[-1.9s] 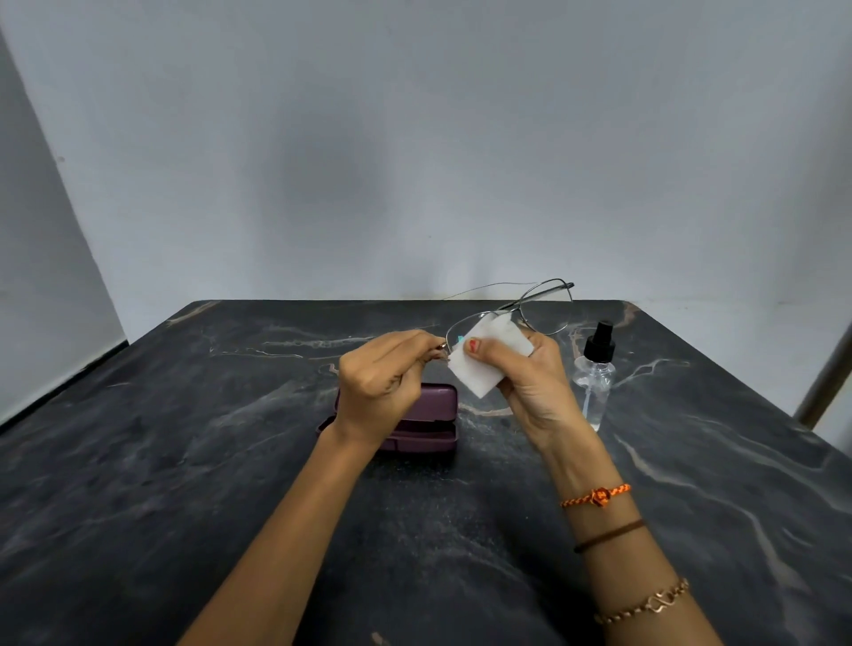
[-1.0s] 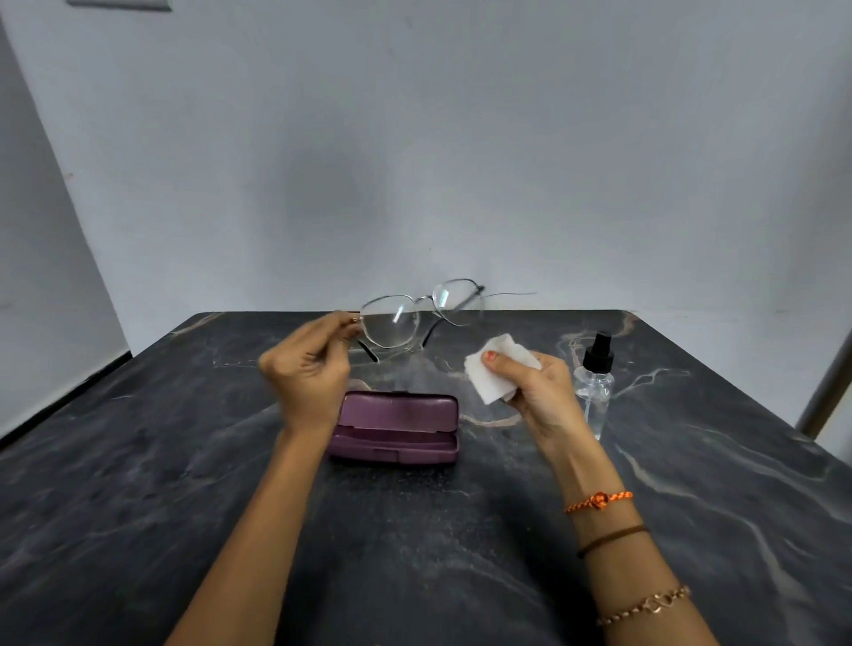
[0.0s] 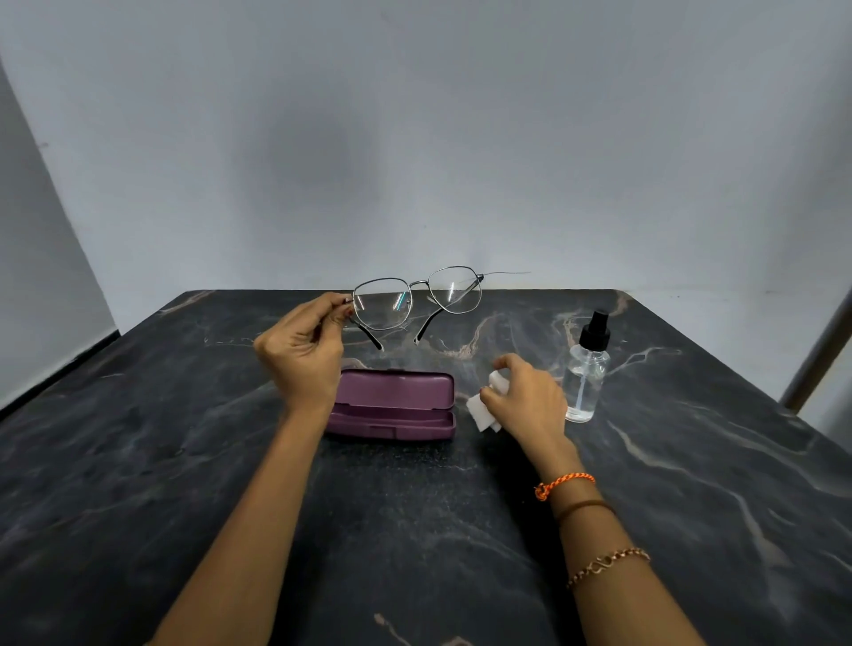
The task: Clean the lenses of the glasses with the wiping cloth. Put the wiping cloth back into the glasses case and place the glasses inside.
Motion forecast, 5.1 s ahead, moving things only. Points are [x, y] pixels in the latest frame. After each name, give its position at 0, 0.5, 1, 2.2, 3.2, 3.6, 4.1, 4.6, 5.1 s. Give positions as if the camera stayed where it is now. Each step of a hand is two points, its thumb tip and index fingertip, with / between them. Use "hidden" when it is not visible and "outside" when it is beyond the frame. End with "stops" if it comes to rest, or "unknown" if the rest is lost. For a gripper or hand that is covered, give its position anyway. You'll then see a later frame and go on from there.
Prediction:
wire-frame glasses: [418, 296] [423, 302] [455, 322] [460, 322] [433, 335] [317, 373] [223, 437] [221, 452] [226, 451]
left hand: [349, 304]/[334, 286] [349, 303]/[329, 279] [373, 314]/[375, 299] [391, 311]/[386, 283] [371, 327]/[378, 311] [226, 365]/[244, 367] [165, 420]/[164, 416] [165, 405]/[182, 429] [173, 407]/[178, 441]
right hand: [488, 382]/[496, 362] [492, 335]/[490, 325] [531, 306]/[507, 309] [517, 310]/[503, 312] [487, 326]/[486, 326] [390, 340]/[388, 343] [292, 412]/[284, 414] [294, 426]/[290, 423] [287, 426]/[299, 413]

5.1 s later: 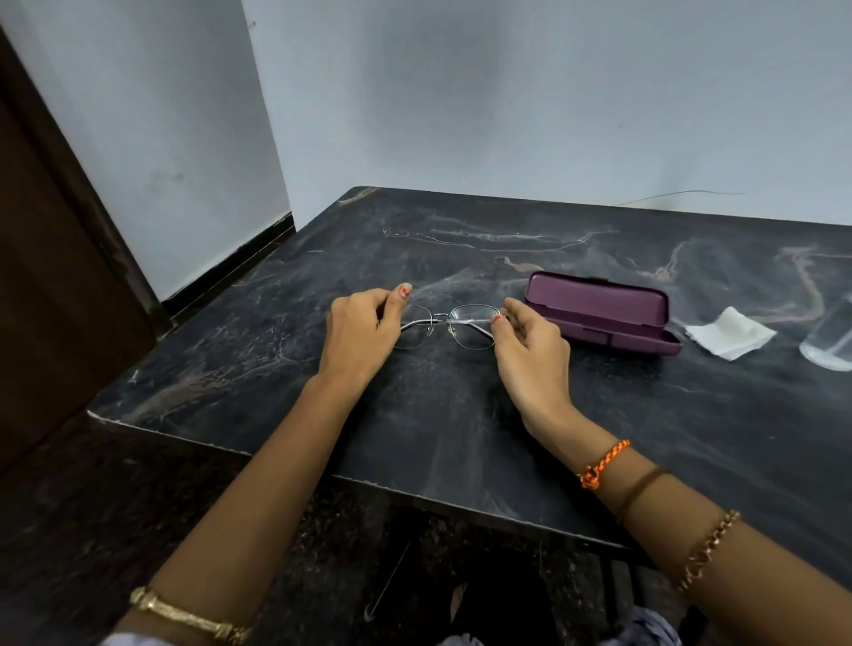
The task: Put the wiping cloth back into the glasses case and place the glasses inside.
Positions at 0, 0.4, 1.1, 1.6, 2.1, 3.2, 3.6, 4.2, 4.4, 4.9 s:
wire-frame glasses: [443, 326] [443, 329] [448, 330] [468, 329] stops
white wiping cloth: [729, 334] [729, 334] [729, 334] [729, 334] [729, 334] [744, 281] [653, 268] [639, 271] [641, 274] [640, 281]
left hand: [399, 277]/[392, 312] [397, 278]/[397, 303] [402, 286]/[396, 291] [492, 324]/[447, 255] [640, 299]/[622, 277] [616, 282]/[618, 272] [599, 273]/[610, 261] [617, 273]/[610, 241] [615, 274]/[612, 250] [607, 282]/[618, 265]
right hand: [500, 313]/[503, 305] [491, 316]/[507, 290] [490, 322]/[510, 295] [554, 361]/[570, 309] [733, 321]/[731, 308] [772, 258]/[779, 241] [680, 250]/[696, 232] [629, 265]/[637, 253] [622, 270]/[634, 270] [626, 278]/[634, 276]

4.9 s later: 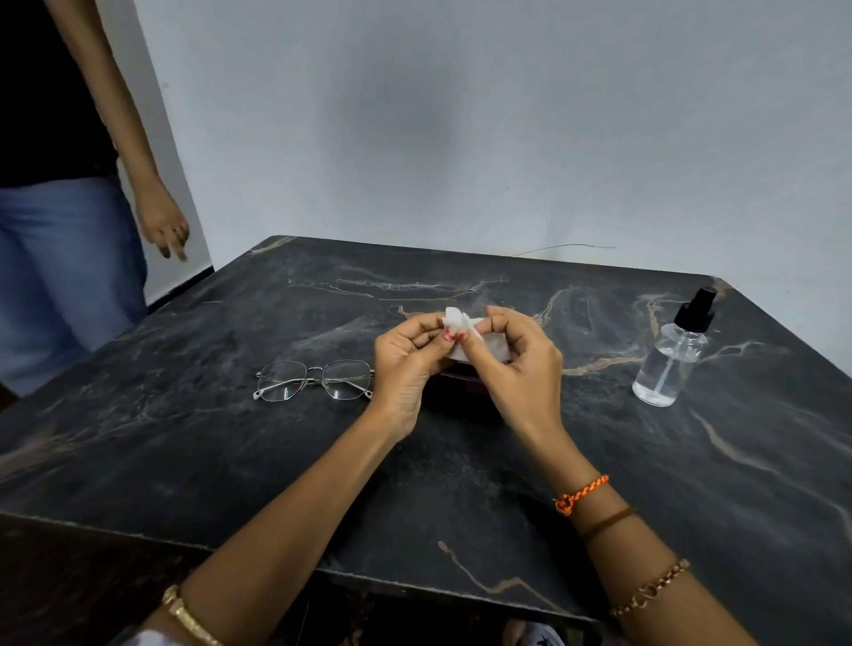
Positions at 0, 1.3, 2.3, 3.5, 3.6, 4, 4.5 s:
white wiping cloth: [473, 336] [463, 358] [465, 381] [475, 384] stops
left hand: [454, 335]/[457, 321] [407, 342]/[412, 335] [410, 365]/[417, 338] [431, 368]/[425, 343] [434, 365]/[426, 344] [435, 345]/[425, 343] [431, 323]/[426, 321]
right hand: [464, 332]/[471, 330] [505, 359]/[513, 366] [517, 387]/[512, 376] [533, 378]/[514, 375] [540, 378]/[517, 375] [529, 355]/[517, 354] [503, 339]/[501, 325]

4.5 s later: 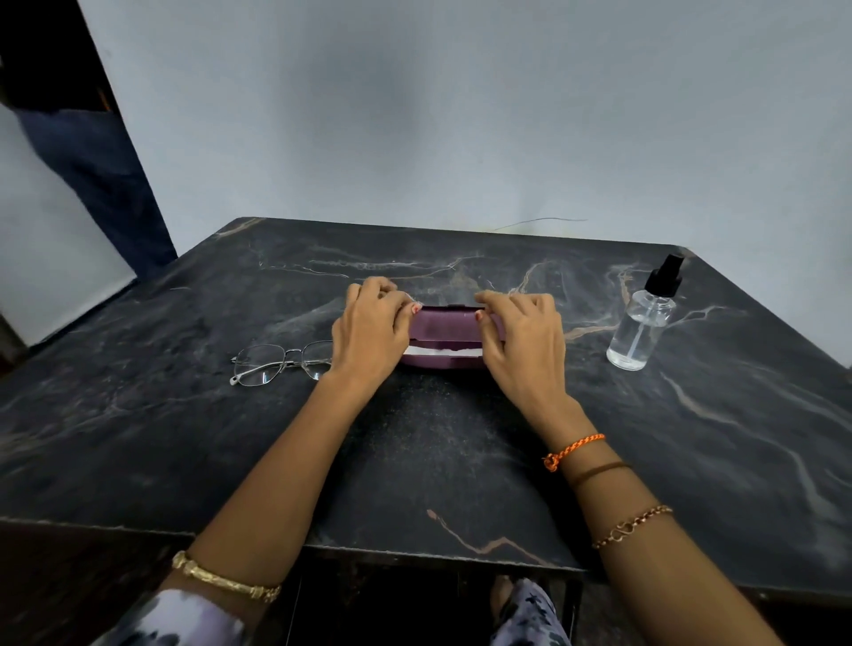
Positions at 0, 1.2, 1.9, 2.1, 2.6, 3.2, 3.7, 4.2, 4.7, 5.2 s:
wire-frame glasses: [288, 364] [299, 363] [343, 332] [427, 306] [471, 321] [466, 340] [459, 350] stops
purple glasses case: [445, 337] [445, 337] [445, 337] [445, 337] [445, 337] [445, 337] [445, 337] [465, 338] stops
left hand: [410, 299]/[405, 298] [224, 366]/[248, 353] [281, 335]/[281, 308] [362, 316]/[367, 291] [402, 310]/[418, 296] [410, 325]/[414, 317] [425, 330]/[418, 319] [441, 372]/[427, 317] [446, 373]/[415, 280] [445, 369]/[424, 300]
right hand: [482, 312]/[480, 298] [365, 355]/[369, 349] [420, 322]/[417, 321] [496, 298]/[495, 294] [527, 314]/[525, 316] [523, 333]/[521, 335] [514, 346]/[515, 346] [509, 332]/[513, 321] [478, 377]/[513, 284] [484, 380]/[498, 318]

